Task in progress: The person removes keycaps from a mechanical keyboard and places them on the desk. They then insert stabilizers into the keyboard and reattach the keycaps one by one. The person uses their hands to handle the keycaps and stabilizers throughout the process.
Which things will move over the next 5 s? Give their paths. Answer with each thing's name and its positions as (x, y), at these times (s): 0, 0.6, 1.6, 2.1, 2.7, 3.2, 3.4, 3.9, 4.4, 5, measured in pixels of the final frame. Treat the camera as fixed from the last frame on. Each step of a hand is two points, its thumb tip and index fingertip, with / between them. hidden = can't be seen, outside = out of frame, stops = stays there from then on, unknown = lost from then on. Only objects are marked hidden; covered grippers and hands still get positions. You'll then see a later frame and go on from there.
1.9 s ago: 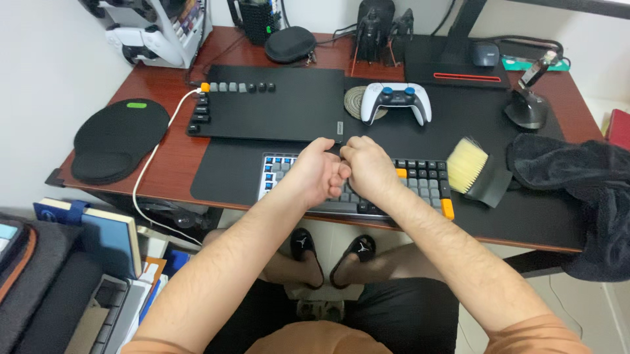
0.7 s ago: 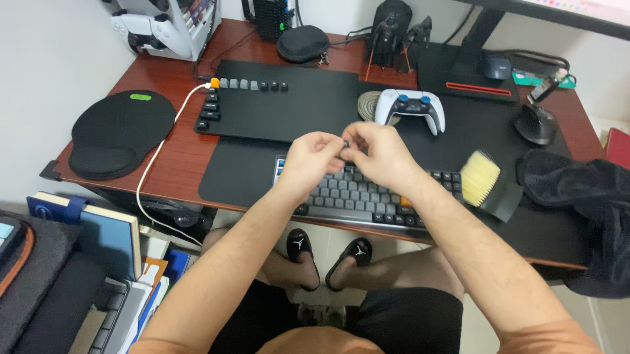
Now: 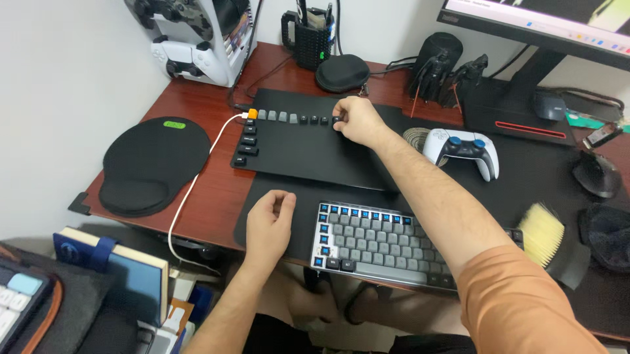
gray keycap: hidden hidden hidden hidden (424, 221) (416, 214) (413, 209) (406, 197) (355, 125) (344, 124)
left hand: (292, 195)/(293, 200) (285, 194)/(287, 191) (421, 220)/(421, 237) (398, 189)/(417, 218) (397, 189)/(416, 217) (404, 199)/(396, 218) (401, 193)/(394, 209) (394, 188)/(391, 196) (361, 188)/(360, 193) (351, 183)/(351, 188)
right hand: (336, 127)/(338, 118) (358, 135)/(361, 123) (421, 220)/(415, 215) (415, 227)/(415, 219) (423, 217)/(422, 211) (409, 222)/(411, 209) (407, 212)/(409, 202) (395, 203)/(397, 193) (352, 132)/(356, 122) (345, 132)/(348, 119)

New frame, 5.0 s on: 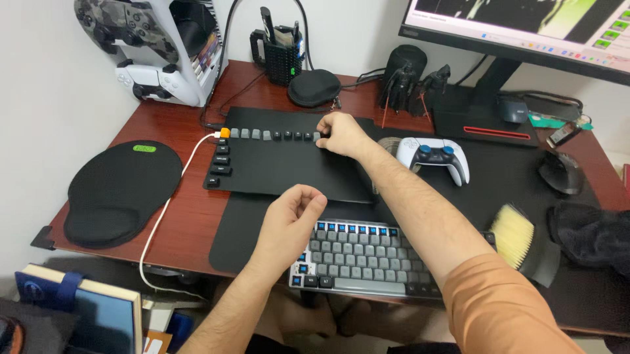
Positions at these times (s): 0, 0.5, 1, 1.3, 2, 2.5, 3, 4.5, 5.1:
left hand: (322, 198)/(323, 202) (381, 223)/(386, 234) (407, 220)/(413, 240) (392, 203)/(411, 229) (381, 188)/(408, 226) (386, 190)/(411, 228) (388, 186)/(416, 232) (414, 238)/(417, 223) (409, 240)/(407, 225)
right hand: (319, 144)/(322, 131) (402, 224)/(402, 208) (406, 237)/(403, 227) (410, 239)/(406, 233) (406, 237)/(404, 227) (409, 239)/(404, 223) (408, 241)/(408, 229) (420, 210)/(404, 213) (410, 216)/(398, 220)

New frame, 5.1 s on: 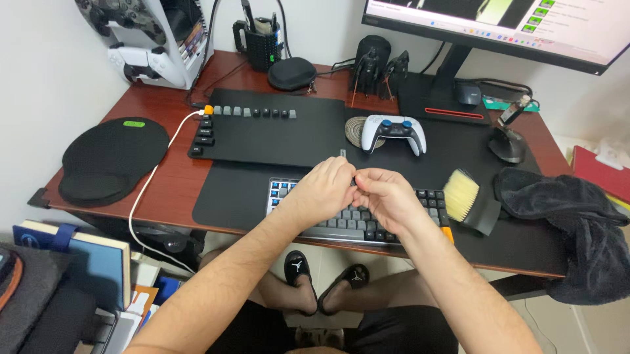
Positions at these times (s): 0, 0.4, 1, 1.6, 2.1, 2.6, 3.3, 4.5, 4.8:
gray keycap: (354, 180) (352, 177) (345, 172) (339, 168) (343, 171) (313, 121) (301, 116) stops
blue-stem keyboard switch: hidden hidden hidden hidden (336, 174) (314, 166) (314, 168) (363, 189) (359, 191)
left hand: (356, 191)/(352, 176) (350, 190)/(351, 174) (343, 178)/(339, 166) (338, 178)/(337, 166) (340, 180)/(337, 170) (315, 169)/(311, 162) (316, 175)/(312, 167) (330, 187)/(327, 168) (328, 208)/(327, 191)
right hand: (361, 175)/(352, 180) (360, 173)/(353, 176) (349, 161)/(341, 178) (347, 161)/(341, 179) (350, 165)/(343, 180) (310, 129)/(316, 123) (300, 126)/(305, 118) (364, 191)/(365, 186) (362, 194)/(363, 189)

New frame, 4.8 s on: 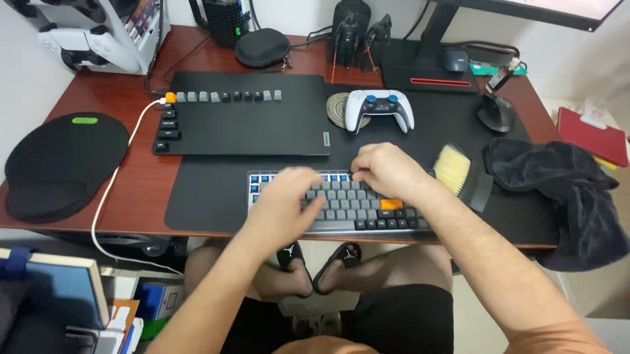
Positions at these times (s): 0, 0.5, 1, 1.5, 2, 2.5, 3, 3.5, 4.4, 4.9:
left hand: (322, 200)/(320, 182) (317, 205)/(314, 187) (319, 203)/(315, 185) (319, 201)/(315, 184) (334, 189)/(347, 177) (331, 190)/(347, 181) (329, 190)/(343, 184) (331, 187)/(346, 185) (353, 172)/(363, 188) (366, 173)/(376, 187)
right hand: (356, 179)/(356, 174) (359, 177)/(357, 175) (359, 175)/(360, 175) (356, 175)/(361, 176) (365, 171)/(360, 167) (361, 177)/(357, 176) (360, 178)/(356, 177) (359, 181)/(356, 177) (367, 190)/(367, 174) (369, 182)/(370, 175)

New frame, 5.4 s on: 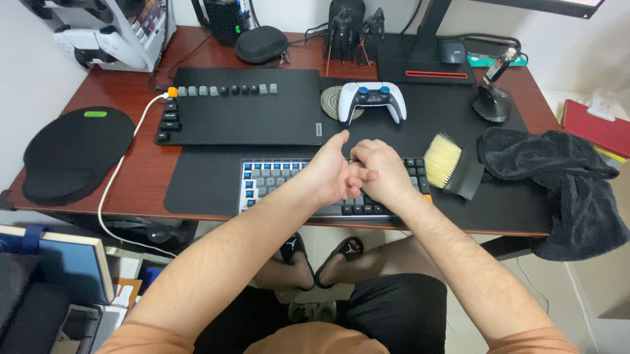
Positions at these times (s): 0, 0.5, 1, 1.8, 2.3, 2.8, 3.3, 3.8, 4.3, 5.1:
gray keycap: hidden hidden hidden (359, 151) (329, 137) (291, 86) (284, 88) stops
left hand: (343, 131)/(370, 160) (328, 121)/(369, 156) (325, 122)/(368, 160) (327, 125)/(360, 155) (326, 137)/(333, 146) (264, 114)/(273, 119) (266, 116)/(277, 122) (297, 140)/(315, 153) (354, 147)/(356, 163) (343, 126)/(366, 161)
right hand: (355, 170)/(355, 160) (354, 172)/(354, 159) (359, 169)/(353, 158) (359, 152)/(358, 146) (329, 143)/(326, 132) (292, 92)/(292, 83) (285, 95)/(286, 87) (331, 136)/(335, 124) (366, 171)/(364, 157) (364, 173)/(360, 161)

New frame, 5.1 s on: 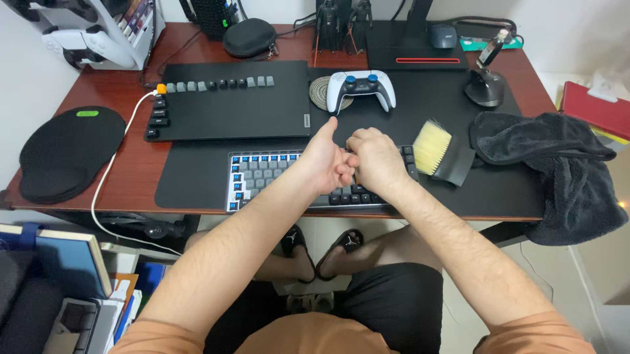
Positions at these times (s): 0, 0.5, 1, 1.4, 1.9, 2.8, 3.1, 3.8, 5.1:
gray keycap: (352, 155) (354, 153) (349, 142) (304, 100) (288, 82) (281, 81) stops
left hand: (332, 116)/(357, 151) (321, 118)/(355, 153) (343, 138)/(342, 151) (289, 117)/(295, 122) (262, 112)/(273, 117) (332, 146)/(342, 160) (362, 142)/(369, 167) (348, 122)/(372, 155) (324, 109)/(376, 144)
right hand: (355, 164)/(351, 152) (359, 155)/(357, 147) (346, 149)/(344, 138) (305, 108)/(304, 95) (290, 86)/(290, 79) (353, 147)/(353, 134) (364, 158)/(366, 147) stops

